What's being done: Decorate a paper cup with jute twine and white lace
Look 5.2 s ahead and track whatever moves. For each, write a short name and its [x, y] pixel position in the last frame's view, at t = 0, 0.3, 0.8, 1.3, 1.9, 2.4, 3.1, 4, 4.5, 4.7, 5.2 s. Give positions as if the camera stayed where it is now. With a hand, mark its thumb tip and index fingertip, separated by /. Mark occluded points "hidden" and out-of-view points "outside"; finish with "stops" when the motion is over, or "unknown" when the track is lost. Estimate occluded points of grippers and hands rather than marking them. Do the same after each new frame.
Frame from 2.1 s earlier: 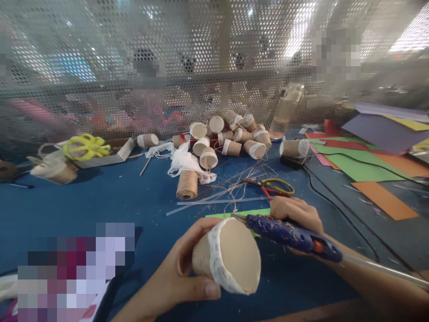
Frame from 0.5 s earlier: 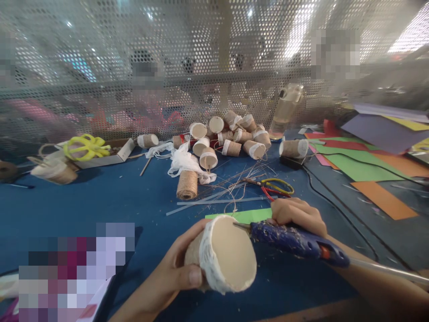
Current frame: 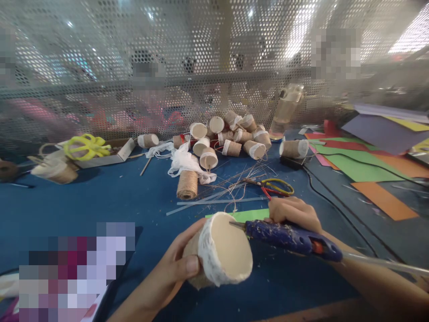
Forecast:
jute-wrapped paper cup with white lace rim: [219, 250] [218, 250] [214, 249] [214, 242] [214, 224] [214, 226] [221, 242] [218, 244] [227, 251] stops
blue hot glue gun: [291, 239] [288, 238] [289, 235] [295, 233] [282, 227] [266, 215] [271, 204] [270, 228] [275, 233] stops
short piece of jute twine: hidden hidden hidden hidden hidden hidden hidden hidden [237, 192] [237, 193] [230, 187]
left hand: [187, 262]/[211, 220] [184, 256]/[206, 221] [188, 239]/[223, 221] [194, 237]/[222, 215] [219, 227]/[215, 209] [224, 239]/[209, 209] [223, 260]/[221, 221] [220, 259]/[207, 221] [228, 266]/[220, 228] stops
right hand: [268, 219]/[285, 231] [268, 220]/[285, 232] [291, 242]/[286, 234] [288, 243]/[286, 234] [266, 225]/[273, 226] [261, 209]/[261, 207] [280, 199]/[269, 192] [285, 217]/[264, 211] [237, 181]/[234, 184] [236, 182]/[232, 185] [231, 178]/[229, 179]

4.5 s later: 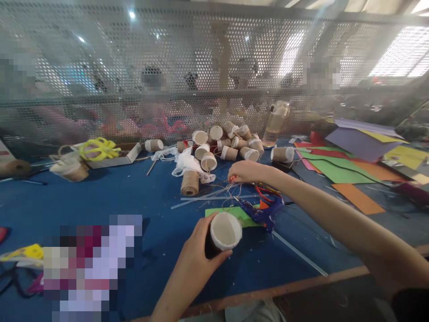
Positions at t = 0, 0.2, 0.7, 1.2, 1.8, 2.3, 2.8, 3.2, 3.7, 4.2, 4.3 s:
short piece of jute twine: [233, 191] [233, 191] [227, 186] [232, 165] [230, 135] [247, 206] [232, 211] [228, 217] [227, 217] [226, 218] [223, 214]
left hand: [225, 247]/[218, 216] [225, 248]/[218, 218] [224, 248]/[218, 217] [224, 248]/[215, 216] [222, 249]/[213, 216] [211, 238]/[207, 212] [207, 228]/[209, 220] [201, 231]/[204, 226] [206, 227]/[206, 229] [204, 226]/[208, 225] [205, 226]/[208, 223]
right hand: [233, 180]/[231, 183] [233, 181]/[229, 184] [229, 178]/[227, 179] [223, 141]/[222, 140] [246, 118]/[252, 118] [281, 190]/[282, 191] [259, 203]/[261, 205] [252, 215]/[247, 210] [254, 214]/[244, 213] [244, 221]/[241, 224] [242, 218]/[237, 218]

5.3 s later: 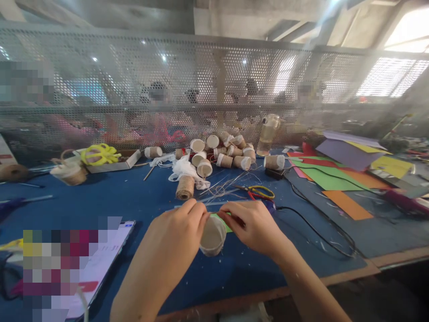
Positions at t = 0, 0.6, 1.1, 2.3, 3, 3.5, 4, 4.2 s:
short piece of jute twine: [213, 213] [210, 225] [209, 215] [214, 213] [212, 207] stops
left hand: [201, 215]/[201, 225] [211, 226]/[198, 241] [205, 219]/[202, 229] [208, 213]/[207, 223] [208, 208]/[209, 219] [207, 205]/[203, 226] [208, 207]/[198, 231] [207, 206]/[195, 229]
right hand: [220, 214]/[220, 219] [214, 225]/[224, 230] [212, 215]/[221, 225] [219, 208]/[231, 223] [217, 205]/[218, 217] [218, 206]/[220, 217] [216, 203]/[222, 224] [215, 204]/[223, 225]

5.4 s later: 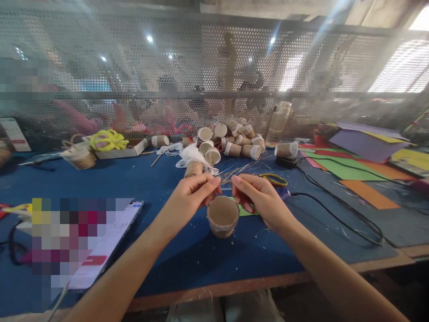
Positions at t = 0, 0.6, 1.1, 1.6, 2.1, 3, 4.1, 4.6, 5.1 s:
short piece of jute twine: [226, 182] [225, 183] [218, 185] [217, 187] [224, 186] [223, 190] stops
left hand: [220, 179]/[219, 198] [220, 178]/[209, 201] [205, 186]/[202, 178] [183, 194]/[166, 180] [213, 190]/[219, 191] [212, 195]/[217, 202] [211, 193]/[213, 205] [212, 196]/[215, 206] [213, 197]/[216, 209]
right hand: [231, 177]/[236, 199] [231, 179]/[244, 204] [228, 182]/[241, 206] [228, 184]/[241, 207] [230, 179]/[241, 205] [231, 179]/[240, 204] [225, 187]/[235, 206] [226, 189]/[238, 208] [226, 189]/[242, 207]

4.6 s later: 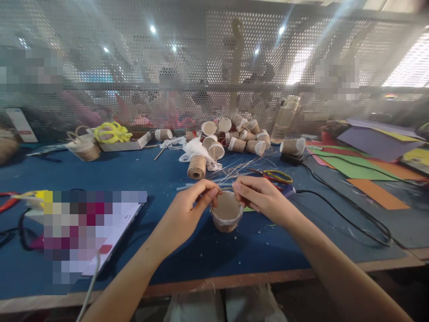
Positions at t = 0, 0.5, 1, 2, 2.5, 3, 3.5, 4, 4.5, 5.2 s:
short piece of jute twine: [227, 187] [226, 187] [227, 181] [228, 175] [226, 167] [229, 172] [231, 178] [231, 177] [232, 178] [230, 183]
left hand: [216, 190]/[218, 200] [218, 192]/[220, 203] [218, 191]/[220, 205] [213, 188]/[221, 191] [209, 183]/[216, 186] [215, 188]/[222, 184] [216, 191]/[223, 197] [218, 193]/[224, 199] [218, 191]/[223, 188] [218, 192]/[219, 189]
right hand: [230, 183]/[243, 204] [231, 184]/[247, 203] [232, 178]/[240, 200] [243, 175]/[235, 190] [242, 181]/[237, 189] [244, 184]/[240, 192] [244, 194]/[240, 201] [244, 198]/[242, 206] [249, 195]/[243, 197] [241, 197]/[238, 192]

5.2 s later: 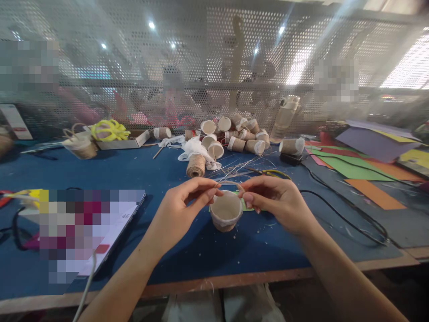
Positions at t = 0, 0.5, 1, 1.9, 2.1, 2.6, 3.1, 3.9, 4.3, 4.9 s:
jute-wrapped paper cup with white lace rim: [226, 212] [226, 212] [226, 212] [226, 212] [224, 211] [222, 207] [215, 207] [225, 199] [245, 198] [248, 205]
blue hot glue gun: [288, 189] [288, 189] [288, 189] [288, 189] [288, 189] [288, 189] [273, 201] [317, 181] [304, 196] [303, 205]
short piece of jute twine: [229, 182] [229, 181] [228, 184] [228, 189] [228, 190] [234, 193] [229, 190] [238, 183] [258, 189] [262, 197]
left hand: [217, 191]/[218, 188] [217, 194]/[218, 192] [217, 196]/[218, 194] [217, 200]/[218, 196] [230, 221]/[220, 188] [227, 225]/[222, 191] [220, 221]/[212, 190] [229, 211]/[217, 188] [244, 212]/[233, 187] [244, 217]/[237, 193]
right hand: [240, 197]/[238, 192] [241, 193]/[240, 189] [236, 192]/[237, 192] [236, 199]/[239, 198] [237, 200]/[239, 197] [279, 195]/[268, 190] [294, 202]/[271, 196] [295, 192]/[297, 192] [297, 206]/[299, 202] [289, 199]/[297, 204]

